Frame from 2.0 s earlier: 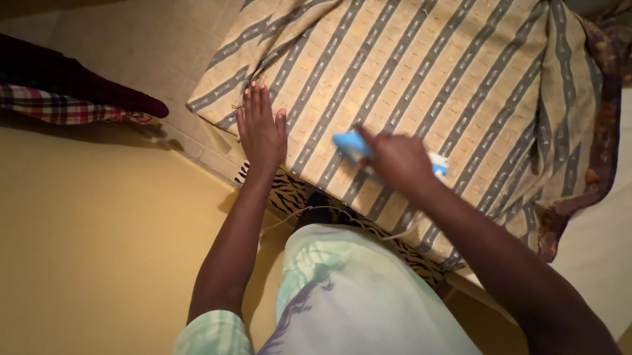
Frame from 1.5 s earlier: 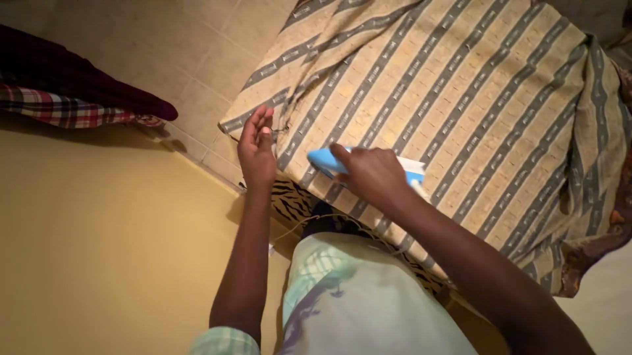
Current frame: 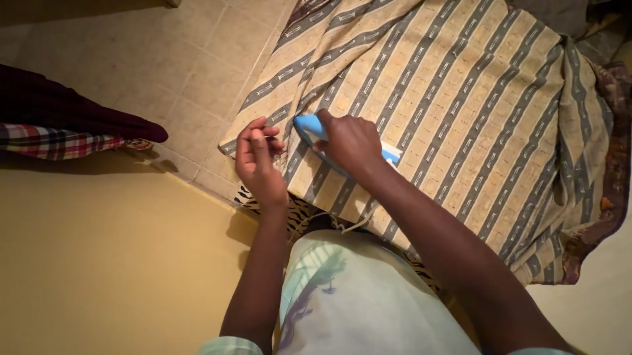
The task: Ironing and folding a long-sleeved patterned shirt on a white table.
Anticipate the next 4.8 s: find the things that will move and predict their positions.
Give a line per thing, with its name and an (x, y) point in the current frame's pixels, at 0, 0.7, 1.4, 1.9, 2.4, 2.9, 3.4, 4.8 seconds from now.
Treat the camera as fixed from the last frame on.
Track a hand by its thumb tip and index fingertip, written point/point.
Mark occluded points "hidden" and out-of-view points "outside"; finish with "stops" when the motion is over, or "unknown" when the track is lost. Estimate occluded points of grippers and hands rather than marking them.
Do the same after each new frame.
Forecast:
blue and white iron: (346, 148) (374, 110) (370, 95) (419, 98) (479, 139) (496, 165) (522, 213) (460, 148)
left hand: (258, 132)/(264, 122) (331, 152)/(321, 132) (299, 81)/(291, 52) (367, 119)/(360, 92) (396, 78)/(383, 44) (445, 123)/(441, 87) (497, 152)/(505, 118) (356, 71)/(343, 44)
right hand: (315, 146)/(321, 120) (343, 102)/(352, 73) (335, 86)/(347, 55) (395, 82)/(415, 62) (463, 118)/(489, 104) (494, 138)/(517, 133) (537, 193)/(555, 193) (433, 137)/(437, 111)

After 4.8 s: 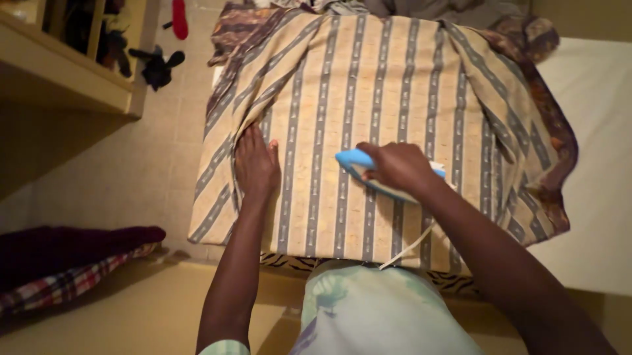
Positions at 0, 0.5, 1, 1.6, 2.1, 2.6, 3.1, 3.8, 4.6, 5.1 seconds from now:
blue and white iron: (391, 174) (283, 177) (257, 153) (261, 219) (354, 141) (464, 150) (492, 200) (579, 287) outside outside
left hand: (274, 141)/(253, 123) (233, 136)/(221, 116) (218, 140)/(216, 119) (174, 159)/(198, 129) (315, 159)/(313, 143) (356, 130)/(338, 100) (397, 135)/(380, 103) (388, 135)/(365, 108) (473, 235)/(463, 201) (313, 216)/(277, 204)
right hand: (363, 174)/(358, 147) (300, 177)/(288, 150) (270, 147)/(263, 116) (284, 220)/(273, 191) (334, 132)/(339, 103) (426, 132)/(452, 118) (460, 169)/(490, 160) (474, 240)/(501, 231) (591, 255)/(614, 232) outside

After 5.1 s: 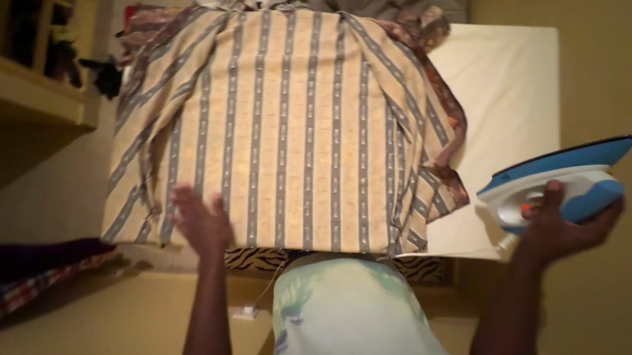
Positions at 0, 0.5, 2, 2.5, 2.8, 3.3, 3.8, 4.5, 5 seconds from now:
blue and white iron: (553, 187) (539, 207) (530, 187) stops
striped patterned shirt: (284, 128) (284, 128) (297, 34) (273, 30) (286, 149) (286, 150) (292, 136) (323, 122) (307, 115)
left hand: (216, 194)/(180, 185) (184, 193)/(152, 181) outside outside (108, 202)/(111, 195) (157, 246)/(147, 234) (274, 147)/(274, 132) (391, 65)/(395, 54) (386, 44)/(393, 29)
right hand: (543, 185)/(592, 188) (535, 218)/(577, 228) outside/(464, 5) outside (450, 170)/(451, 168) (398, 216)/(409, 213) (407, 125)/(417, 120) (481, 105)/(491, 97) (357, 116)/(372, 96)

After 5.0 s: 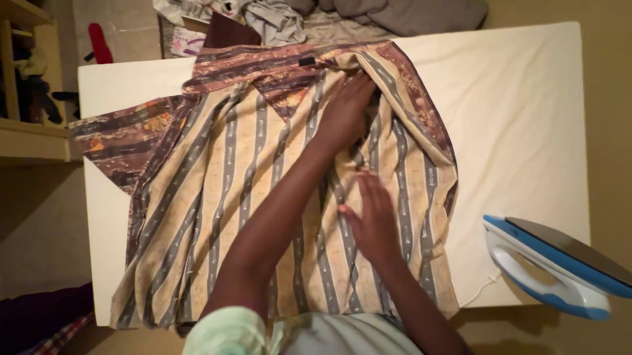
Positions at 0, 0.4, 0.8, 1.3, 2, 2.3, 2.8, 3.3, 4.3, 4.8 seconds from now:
striped patterned shirt: (286, 187) (271, 203) (296, 196) (266, 207) (274, 207) (284, 199) (272, 200) (274, 196) (262, 190) (267, 180)
left hand: (368, 101)/(376, 80) (142, 162)/(95, 155) (113, 129)/(110, 130) (175, 168)/(161, 149) (225, 118)/(192, 83) (267, 94)/(263, 73) (263, 77)/(244, 57) (352, 162)/(365, 145) (303, 105)/(316, 103) (368, 110)/(360, 96)
right hand: (343, 205)/(359, 176) (361, 208)/(385, 186) (308, 220)/(315, 190) (328, 205)/(347, 177) (324, 242)/(350, 213) (303, 278)/(310, 244) (330, 243)/(356, 211) (395, 219)/(412, 208) (404, 102)/(404, 94) (412, 138)/(441, 121)

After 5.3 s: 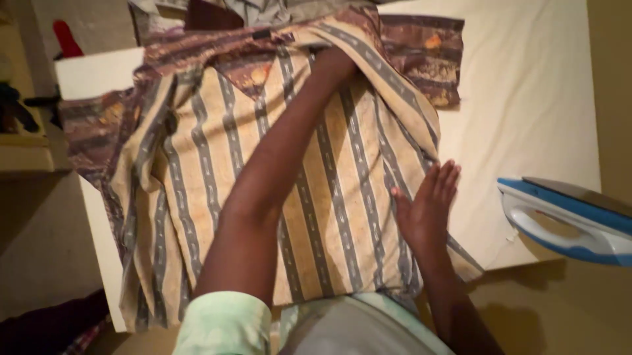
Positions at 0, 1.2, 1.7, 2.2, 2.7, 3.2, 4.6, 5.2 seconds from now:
striped patterned shirt: (276, 168) (264, 183) (273, 181) (267, 180) (259, 185) (266, 200) (289, 224) (273, 210)
left hand: (359, 69)/(359, 63) (325, 105)/(322, 80) (212, 58)/(204, 43) (229, 50)/(220, 47) (216, 150)/(182, 131) (165, 295)/(115, 313) (160, 350)/(131, 346) (301, 267)/(288, 248)
right hand: (391, 193)/(438, 168) (319, 160)/(339, 125) (293, 131)/(308, 95) (287, 123)/(300, 87) (286, 123)/(308, 87) (390, 217)/(417, 191) (444, 271)/(470, 233) (381, 222)/(409, 192)

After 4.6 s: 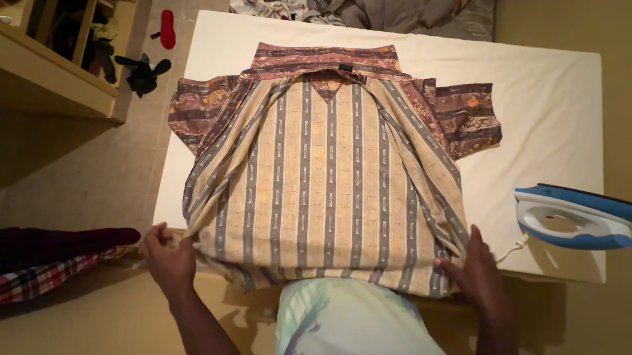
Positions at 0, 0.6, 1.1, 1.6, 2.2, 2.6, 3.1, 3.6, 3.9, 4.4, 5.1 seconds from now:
striped patterned shirt: (324, 173) (309, 165) (321, 170) (300, 173) (323, 182) (322, 188) (322, 187) (322, 186) (324, 187) (318, 179) (316, 178)
left hand: (183, 241)/(164, 226) (328, 202)/(323, 183) (378, 315)/(384, 308) (370, 319)/(371, 291) (377, 266)/(382, 251) (421, 222)/(434, 191) (437, 211)/(445, 182) (441, 222)/(455, 176) (466, 196)/(461, 162) (365, 156)/(364, 128) (408, 146)/(417, 142)
right hand: (442, 255)/(471, 230) (401, 190)/(431, 169) (437, 287)/(465, 286) (429, 304)/(427, 297) (434, 301)/(429, 306) (439, 248)/(480, 231) (425, 278)/(432, 283) (450, 286)/(459, 284) (389, 274)/(415, 246) (395, 262)/(429, 239) (380, 211)/(402, 187)

